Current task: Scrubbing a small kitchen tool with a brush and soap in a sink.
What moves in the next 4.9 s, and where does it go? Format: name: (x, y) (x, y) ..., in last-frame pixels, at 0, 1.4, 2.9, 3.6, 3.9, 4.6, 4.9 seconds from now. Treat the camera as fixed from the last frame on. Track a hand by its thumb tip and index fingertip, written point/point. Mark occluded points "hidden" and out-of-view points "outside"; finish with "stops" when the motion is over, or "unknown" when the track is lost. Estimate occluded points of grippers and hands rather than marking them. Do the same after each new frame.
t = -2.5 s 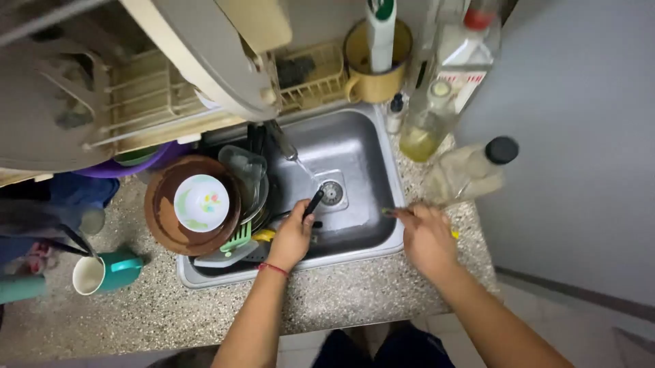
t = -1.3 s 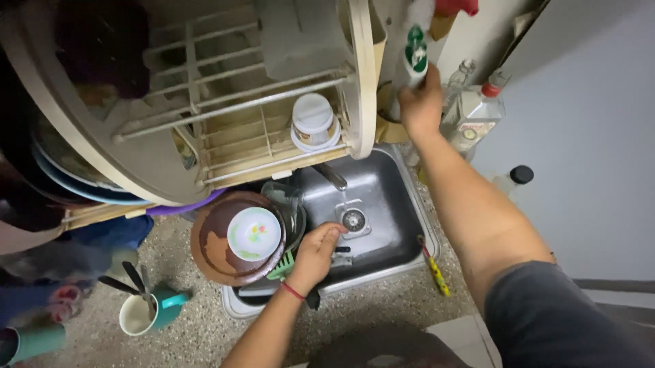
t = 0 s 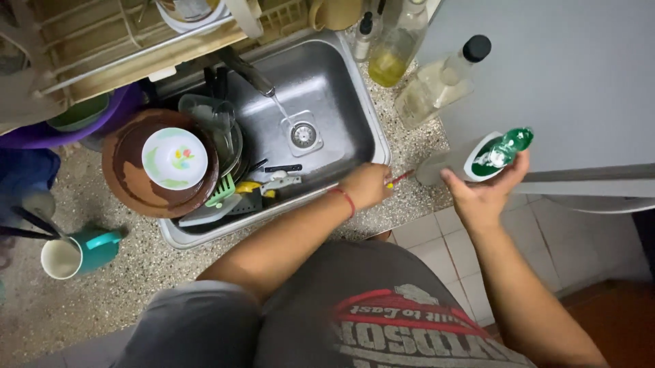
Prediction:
small black hand roller: hidden (306, 201) (308, 208) (288, 214) (297, 212) hidden hidden
white Cif bottle with green cap: (466, 164) (343, 195) (354, 173) (475, 156) (470, 168) (321, 210) (283, 211)
left hand: (390, 193)/(388, 184) (266, 156)/(275, 157) (297, 166)/(298, 169) (287, 164)/(290, 166) (301, 167)/(306, 170) (335, 233)/(321, 188) (304, 230)/(289, 194)
right hand: (442, 167)/(519, 146) (307, 228)/(312, 204) (353, 205)/(346, 177) (448, 156)/(472, 141) (443, 172)/(460, 156) (306, 222)/(297, 203) (339, 199)/(316, 172)

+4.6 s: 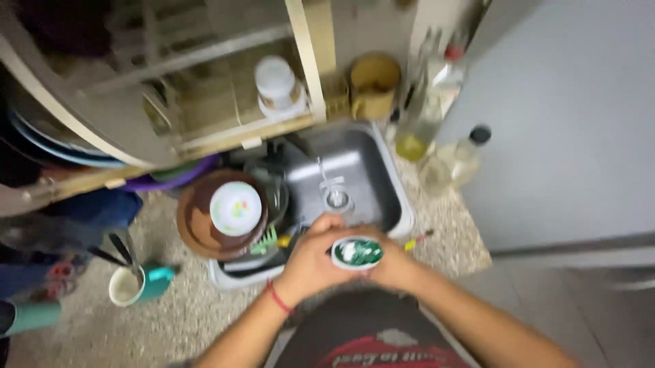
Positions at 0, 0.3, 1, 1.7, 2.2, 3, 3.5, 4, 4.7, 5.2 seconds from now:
small black hand roller: hidden hidden hidden (256, 291) (207, 311) (220, 300) (256, 278) (256, 283) stops
white Cif bottle with green cap: (356, 256) (322, 257) (334, 263) (322, 284) (271, 309) (274, 298) (312, 276) (316, 272) (319, 268) (318, 266)
black-handled table knife: (306, 226) (306, 226) (306, 226) (306, 226) (306, 226) (316, 220) (376, 188) (402, 200) (374, 235) (361, 245)
left hand: (369, 273)/(359, 233) (340, 272)/(330, 239) (342, 284)/(332, 247) (326, 306)/(320, 267) (277, 314)/(268, 287) (286, 299)/(276, 276) (321, 291)/(313, 260) (324, 285)/(314, 260) (328, 281)/(312, 258) (326, 279)/(312, 256)
right hand: (344, 263)/(338, 245) (372, 249)/(353, 224) (378, 259)/(371, 250) (292, 214)/(287, 209) (313, 231)/(313, 230) (340, 218)/(343, 217) (415, 174)/(417, 174) (464, 167)/(469, 165) (445, 209)/(429, 209) (438, 227)/(426, 232)

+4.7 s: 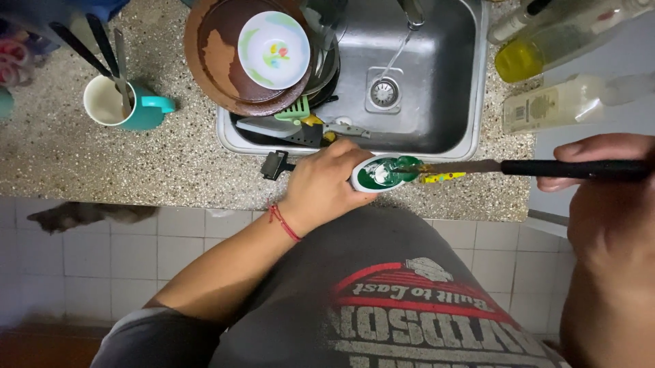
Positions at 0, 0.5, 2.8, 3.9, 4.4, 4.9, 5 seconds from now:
white Cif bottle with green cap: (375, 174) (375, 172) (374, 182) (378, 181) (386, 183) (372, 189) (375, 184)
black-handled table knife: (507, 167) (498, 176) (418, 183) (474, 204) (488, 215) (473, 107) (422, 104)
left hand: (380, 192)/(369, 159) (379, 189)/(371, 157) (378, 197)/(367, 168) (378, 196)/(369, 167) (383, 201)/(374, 169) (380, 207)/(371, 169) (384, 206)/(375, 162)
right hand: outside/(573, 157) outside/(570, 187) (485, 174)/(490, 162) (534, 208)/(539, 236) (547, 219)/(529, 244) (487, 106)/(478, 96) (451, 108)/(441, 98)

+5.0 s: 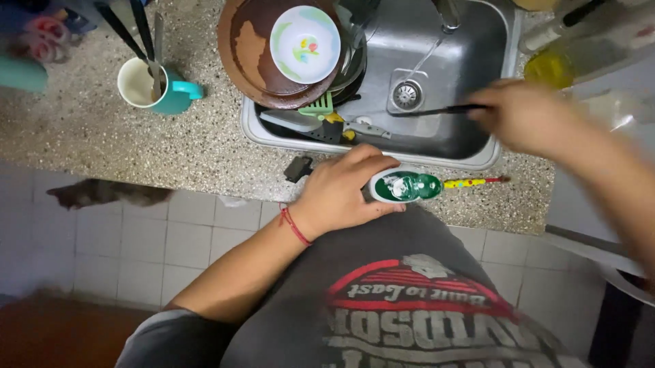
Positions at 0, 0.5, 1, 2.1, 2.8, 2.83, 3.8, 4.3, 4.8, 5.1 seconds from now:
small black hand roller: (305, 170) (332, 166) hidden (453, 170) (417, 156) (413, 157) (406, 155) (423, 130) (421, 105) (417, 133)
white Cif bottle with green cap: (394, 186) (407, 194) (489, 168) (564, 187) (616, 203) (622, 205) stops
yellow and red toothbrush: (474, 182) (474, 182) hidden hidden hidden hidden (470, 173) (455, 145) (492, 131) (503, 125)
black-handled table knife: (445, 110) (383, 107) (392, 105) (392, 105) (392, 105) (392, 105) (392, 105) hidden hidden hidden
left hand: (401, 208)/(395, 165) (411, 209)/(414, 176) (474, 137)/(487, 103) (457, 97)/(477, 97) (441, 89)/(449, 87) (437, 90)/(446, 88) (397, 65)/(411, 78) (380, 32)/(397, 45) (430, 89)/(438, 64) (421, 141)/(446, 92)
right hand: (474, 117)/(464, 106) (412, 140)/(394, 116) (464, 198)/(492, 161) (522, 201)/(529, 183) (578, 198)/(604, 185) (588, 197)/(616, 189) (451, 186)/(457, 183) (441, 155)/(445, 157) (485, 148)/(477, 135) (499, 138)/(499, 118)

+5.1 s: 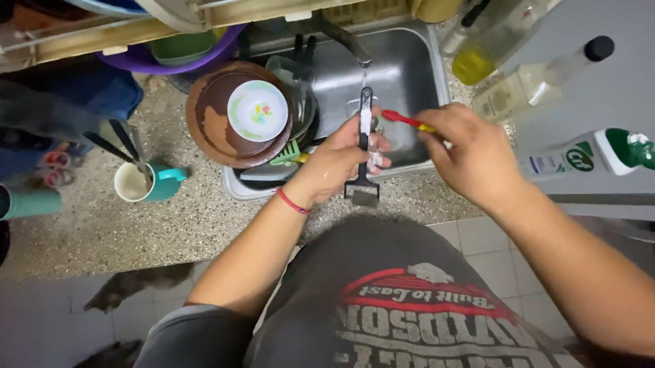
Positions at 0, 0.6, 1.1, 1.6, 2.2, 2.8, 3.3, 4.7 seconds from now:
small black hand roller: (363, 150) (361, 159) (356, 172) (382, 153) (416, 142) (385, 133) (385, 129) (380, 126)
yellow and red toothbrush: (420, 125) (406, 127) (408, 133) (441, 133) (459, 122) (412, 138) (407, 143) (413, 132)
left hand: (368, 156)/(375, 111) (361, 168)/(390, 116) (360, 176)/(397, 136) (389, 149)/(409, 126) (414, 159)/(437, 123) (386, 139)/(404, 102) (380, 150)/(405, 106) (388, 135)/(402, 101)
right hand: (422, 135)/(415, 120) (416, 133)/(414, 122) (421, 141)/(421, 132) (446, 140)/(441, 129) (470, 135)/(464, 123) (427, 151)/(425, 141) (425, 152)/(424, 145) (427, 143)/(426, 135)

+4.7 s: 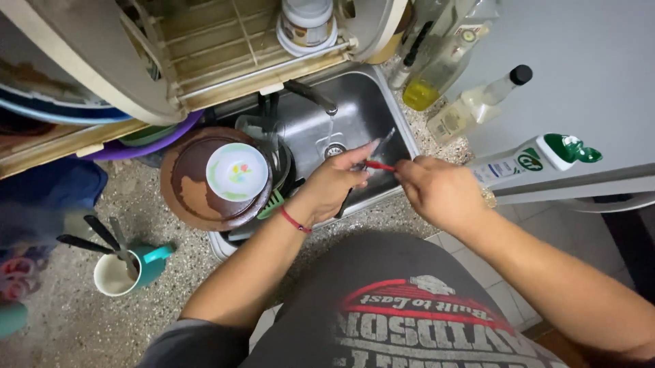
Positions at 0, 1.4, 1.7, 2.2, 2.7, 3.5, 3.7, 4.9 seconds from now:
small black hand roller: (361, 169) (370, 169) (374, 171) (377, 162) (369, 195) (354, 190) (358, 183) (374, 179)
yellow and red toothbrush: (392, 169) (406, 162) (400, 169) (417, 143) (413, 163) (404, 155) (402, 165) (421, 143)
left hand: (370, 176)/(375, 143) (373, 164)/(370, 163) (378, 166)/(374, 166) (380, 166)/(386, 177) (380, 164)/(386, 194) (369, 164)/(390, 155) (361, 142)/(388, 160) (379, 187)/(388, 139)
right hand: (406, 177)/(403, 170) (409, 174)/(411, 170) (412, 174)/(411, 169) (417, 166)/(416, 160) (416, 168)/(415, 164) (411, 175)/(413, 171) (408, 175)/(411, 173) (422, 162)/(425, 157)

